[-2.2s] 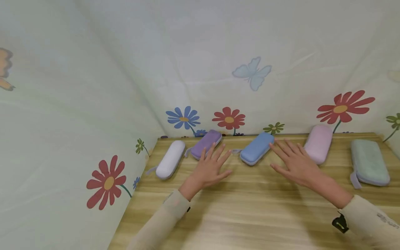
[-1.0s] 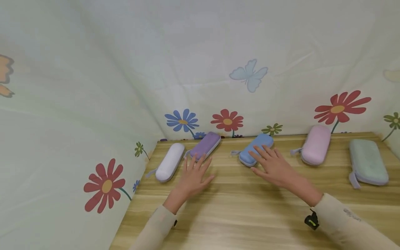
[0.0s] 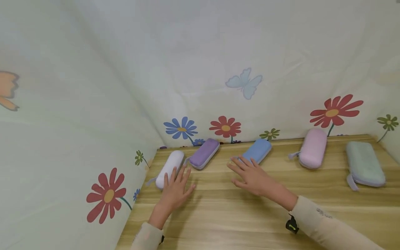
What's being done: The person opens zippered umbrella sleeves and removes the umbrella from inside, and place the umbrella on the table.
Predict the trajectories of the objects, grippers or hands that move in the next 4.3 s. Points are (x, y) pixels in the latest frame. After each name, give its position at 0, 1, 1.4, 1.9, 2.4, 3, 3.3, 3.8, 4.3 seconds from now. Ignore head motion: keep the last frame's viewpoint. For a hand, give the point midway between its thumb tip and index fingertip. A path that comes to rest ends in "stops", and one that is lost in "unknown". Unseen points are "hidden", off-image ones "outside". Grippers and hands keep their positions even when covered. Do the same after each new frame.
white zippered umbrella case: (169, 169) (169, 169) (171, 168) (171, 169) (171, 171) (170, 178) (173, 181) (184, 185) (197, 185)
left hand: (189, 175) (175, 168) (170, 166) (168, 164) (169, 165) (168, 173) (170, 177) (178, 184) (191, 184)
right hand: (225, 170) (211, 169) (204, 168) (193, 174) (192, 175) (194, 176) (199, 179) (203, 177) (212, 172)

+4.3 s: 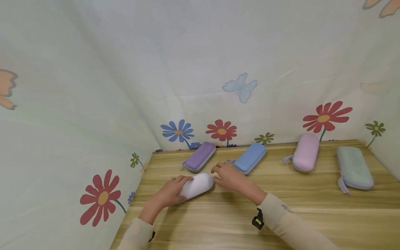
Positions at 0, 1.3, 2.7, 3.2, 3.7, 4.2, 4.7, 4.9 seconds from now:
white zippered umbrella case: (193, 187) (219, 192) (212, 179) stops
left hand: (187, 187) (214, 174) (213, 174) (214, 173) (212, 170) (212, 170) (214, 172) (215, 175)
right hand: (208, 175) (229, 170) (231, 172) (227, 183) (224, 182) (225, 176) (228, 175) (231, 173)

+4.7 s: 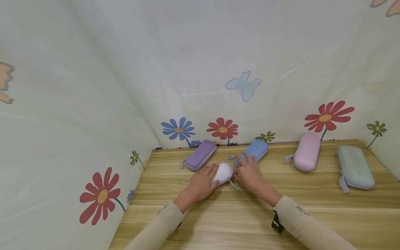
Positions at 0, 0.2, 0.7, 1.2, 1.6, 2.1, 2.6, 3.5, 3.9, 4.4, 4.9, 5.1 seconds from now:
white zippered umbrella case: (214, 178) (216, 179) (217, 182) (215, 183) (216, 182) (223, 183) (228, 184) (223, 182) stops
left hand: (215, 171) (216, 174) (218, 180) (207, 181) (211, 178) (220, 179) (222, 177) (221, 168) (219, 168) stops

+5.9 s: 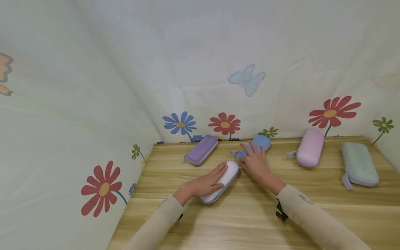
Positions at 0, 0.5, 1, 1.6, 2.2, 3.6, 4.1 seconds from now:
white zippered umbrella case: (220, 182) (219, 172) (220, 172) (221, 174) (223, 176) stops
left hand: (221, 173) (214, 168) (219, 167) (219, 172) (222, 170) (220, 158) (219, 159)
right hand: (235, 163) (239, 173) (241, 173) (239, 167) (237, 172) (232, 173) (230, 166)

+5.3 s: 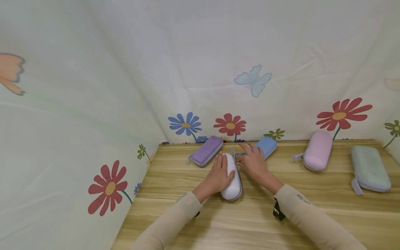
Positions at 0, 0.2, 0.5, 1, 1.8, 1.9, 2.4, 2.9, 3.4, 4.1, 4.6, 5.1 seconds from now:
left hand: (225, 161) (225, 161) (224, 161) (223, 160) (222, 169) (223, 170) (232, 178) (237, 165) (236, 167) (232, 162) stops
right hand: (232, 162) (233, 162) (235, 158) (241, 160) (243, 160) (242, 160) (246, 159) (248, 159) (249, 160) (245, 160) (244, 160) (248, 159)

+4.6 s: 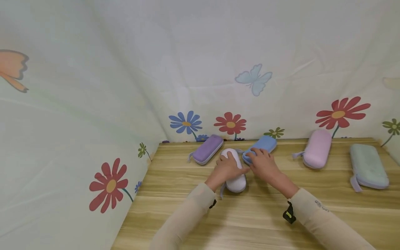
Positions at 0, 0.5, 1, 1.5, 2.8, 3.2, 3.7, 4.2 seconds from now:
left hand: (233, 161) (231, 159) (223, 156) (218, 168) (224, 170) (224, 167) (223, 170) (222, 171)
right hand: (244, 158) (249, 157) (242, 157) (232, 160) (233, 160) (233, 158) stops

